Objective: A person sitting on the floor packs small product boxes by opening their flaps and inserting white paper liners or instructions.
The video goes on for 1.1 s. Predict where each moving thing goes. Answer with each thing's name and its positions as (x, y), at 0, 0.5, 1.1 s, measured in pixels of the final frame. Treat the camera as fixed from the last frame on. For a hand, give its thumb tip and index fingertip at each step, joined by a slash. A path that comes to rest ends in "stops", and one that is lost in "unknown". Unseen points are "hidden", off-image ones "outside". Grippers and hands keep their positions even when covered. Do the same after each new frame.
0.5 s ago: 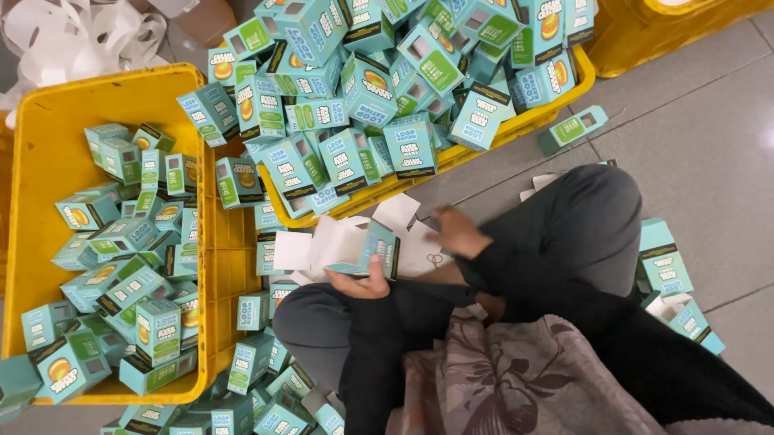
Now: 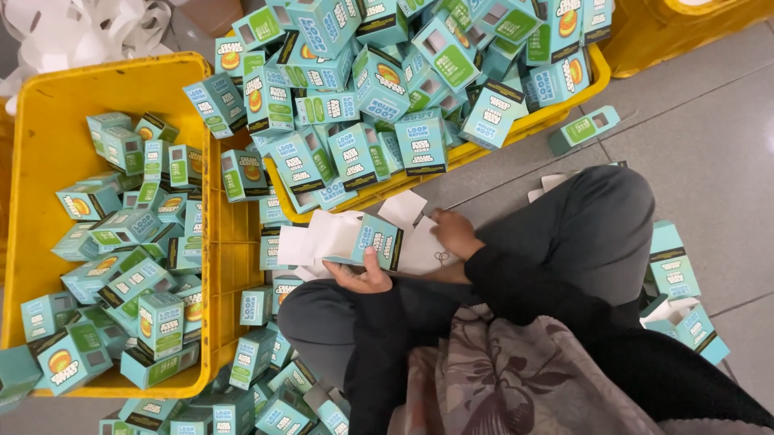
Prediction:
small white paper insert: (427, 228) (443, 190) (442, 202)
right hand: (431, 229)/(433, 224) (452, 197)/(449, 194) (448, 210)/(446, 178)

